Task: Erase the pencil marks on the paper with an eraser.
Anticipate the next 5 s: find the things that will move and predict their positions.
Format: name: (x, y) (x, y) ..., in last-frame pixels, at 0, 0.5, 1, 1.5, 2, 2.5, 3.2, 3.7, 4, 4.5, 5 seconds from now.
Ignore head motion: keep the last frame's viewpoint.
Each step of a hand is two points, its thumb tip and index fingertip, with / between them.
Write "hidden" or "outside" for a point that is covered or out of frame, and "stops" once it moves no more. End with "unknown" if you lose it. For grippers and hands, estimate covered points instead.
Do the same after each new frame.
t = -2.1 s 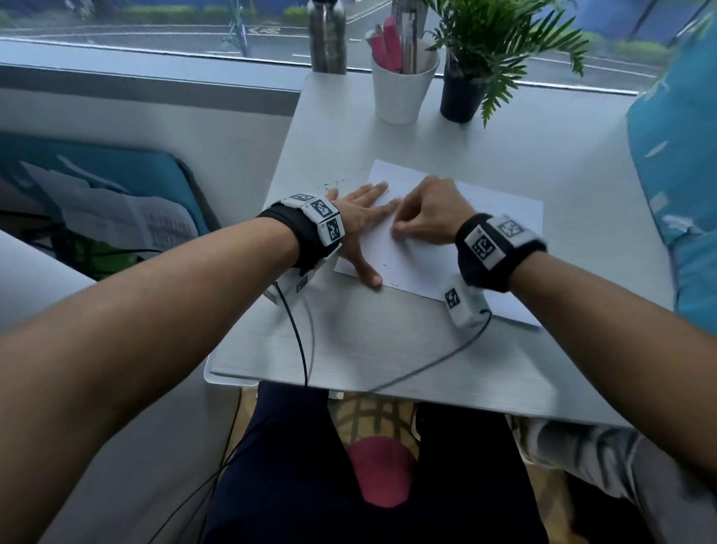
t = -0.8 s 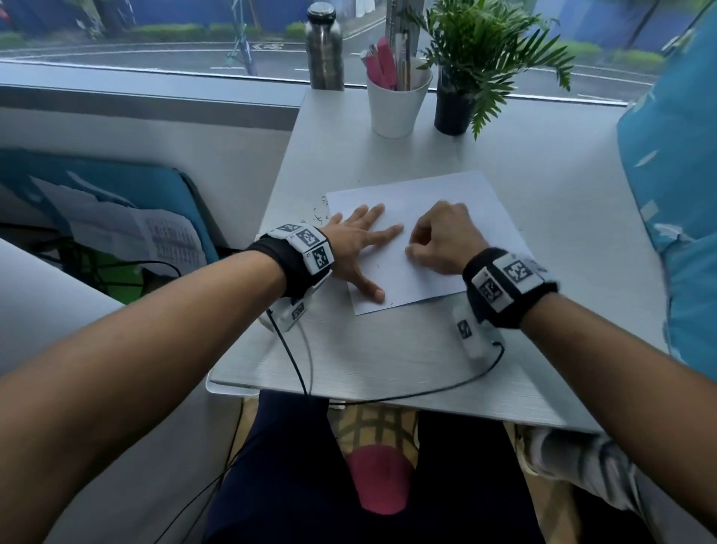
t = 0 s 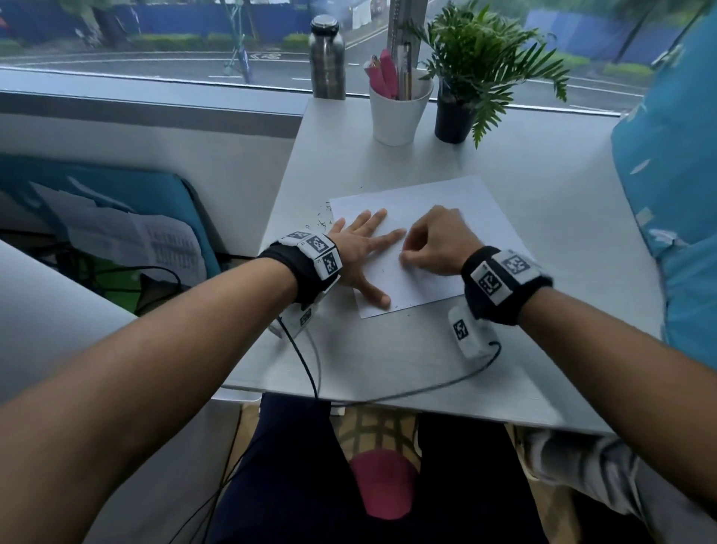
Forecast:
left hand: (387, 307)/(401, 228) (386, 306)/(396, 224) (386, 303)/(387, 216) (371, 301)/(355, 208) (372, 304)/(359, 208) (371, 306)/(370, 212) (369, 304)/(369, 214) (441, 323)/(440, 266) (390, 290)/(359, 236) (399, 264)/(361, 215) (383, 252)/(357, 206)
right hand: (401, 260)/(404, 260) (397, 242)/(400, 241) (390, 243)/(394, 242) (386, 221)/(389, 221) (368, 242)/(371, 242) (369, 258)/(370, 254) (410, 232)/(413, 230) (440, 240)/(445, 241) stops

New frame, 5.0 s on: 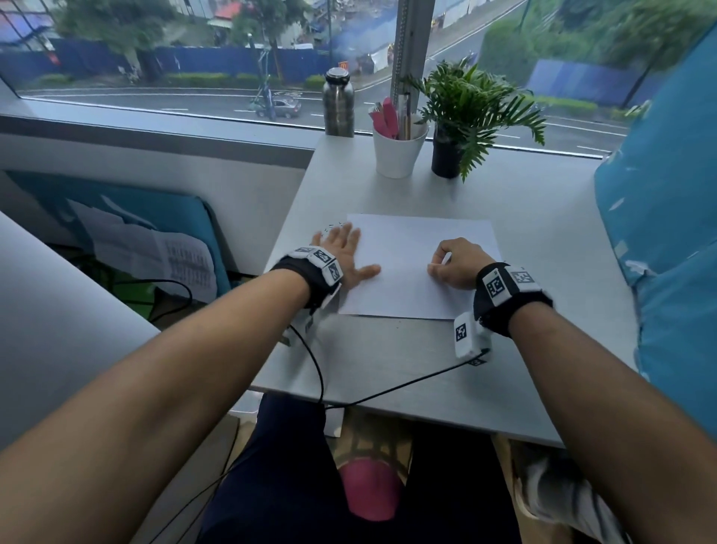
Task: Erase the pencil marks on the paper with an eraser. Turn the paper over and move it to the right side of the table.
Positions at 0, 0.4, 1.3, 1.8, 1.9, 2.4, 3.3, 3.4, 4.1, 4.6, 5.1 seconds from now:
white sheet of paper: (421, 265) (421, 265) (421, 265) (421, 265) (421, 265) (421, 265) (421, 265) (424, 268) (402, 202) (475, 166) (614, 136)
left hand: (379, 271)/(358, 230) (398, 336)/(397, 286) (370, 304)/(371, 250) (369, 309)/(375, 247) (369, 310)/(375, 250) (369, 309)/(375, 245) (368, 239)/(366, 201) (361, 227)/(364, 192) (308, 155)/(301, 122) (354, 217)/(342, 229) (543, 336)/(554, 290)
right hand: (431, 267)/(436, 266) (431, 267)/(436, 266) (434, 271)/(438, 271) (373, 257)/(374, 258) (371, 270)/(369, 271) (374, 260)/(373, 260) (475, 261)/(476, 257) (477, 258)/(476, 259) (490, 188)/(499, 177) (582, 141)/(589, 139) (685, 177)/(692, 178)

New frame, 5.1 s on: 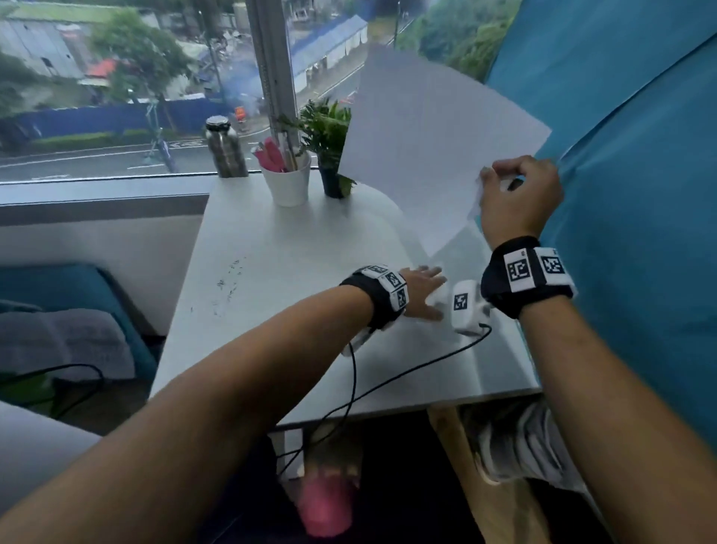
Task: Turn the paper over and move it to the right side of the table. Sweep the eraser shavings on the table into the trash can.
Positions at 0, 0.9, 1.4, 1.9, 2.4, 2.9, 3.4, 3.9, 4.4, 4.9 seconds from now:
white sheet of paper: (431, 146) (442, 236) (434, 260) stops
left hand: (437, 314)/(439, 274) (362, 287)/(330, 247) (389, 311)/(378, 265) (350, 302)/(326, 265) (332, 295)/(322, 263) (357, 289)/(343, 258) (345, 309)/(331, 271) (307, 316)/(294, 273) (309, 311)/(292, 272) (308, 343)/(305, 300)
right hand: (486, 168)/(492, 168) (479, 218)/(480, 219) (459, 277)/(465, 266) (432, 293)/(430, 277) (429, 309)/(439, 270) (438, 337)/(458, 349) (441, 332)/(461, 350) stops

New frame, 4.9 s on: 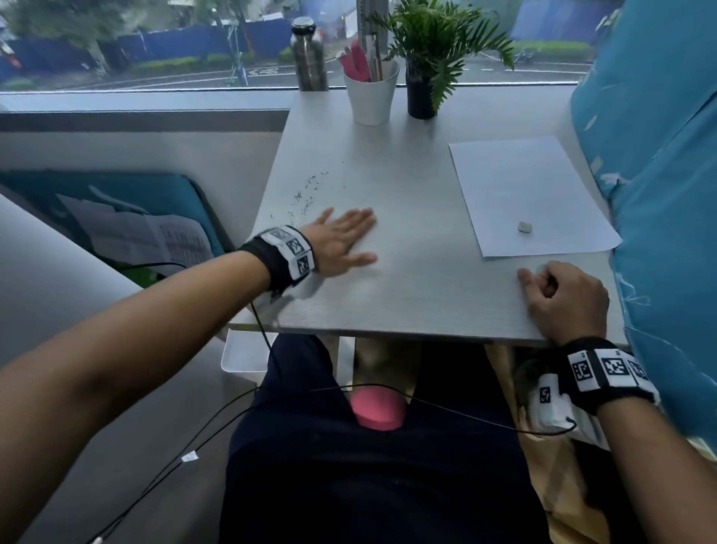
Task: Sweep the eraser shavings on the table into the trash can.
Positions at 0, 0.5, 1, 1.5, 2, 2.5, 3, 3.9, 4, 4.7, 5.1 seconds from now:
left hand: (380, 261)/(379, 221) (361, 313)/(385, 267) (331, 323)/(364, 282) (397, 358)/(430, 314) (420, 310)/(432, 259) (378, 227)/(362, 191) (360, 211)/(326, 177) (338, 171)/(328, 148) (340, 180)/(329, 156) (318, 248)/(282, 212) (324, 214)/(306, 173)
right hand: (527, 272)/(547, 295) (526, 270)/(548, 295) (524, 270)/(547, 294) (533, 263)/(547, 301) (532, 264)/(538, 300) (532, 265)/(541, 304) (529, 267)/(547, 308) stops

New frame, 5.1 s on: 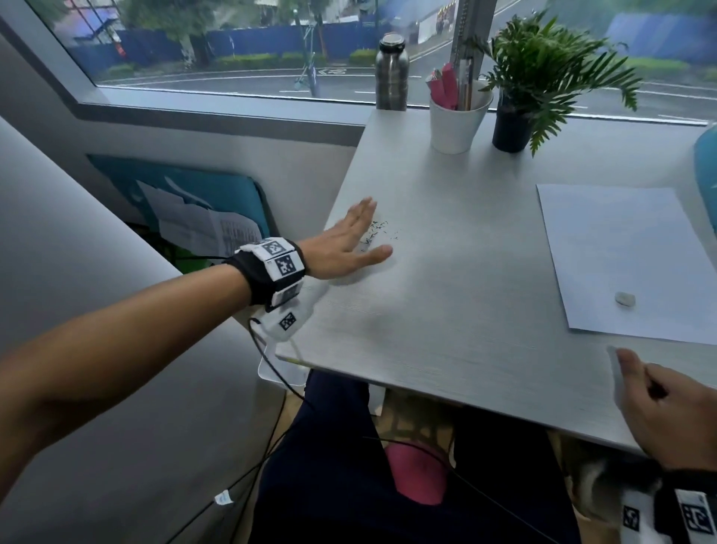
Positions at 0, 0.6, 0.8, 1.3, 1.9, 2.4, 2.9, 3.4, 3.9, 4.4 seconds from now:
left hand: (391, 254)/(377, 204) (371, 276)/(389, 231) (382, 323)/(415, 281) (435, 305)/(451, 261) (367, 220)/(366, 199) unknown

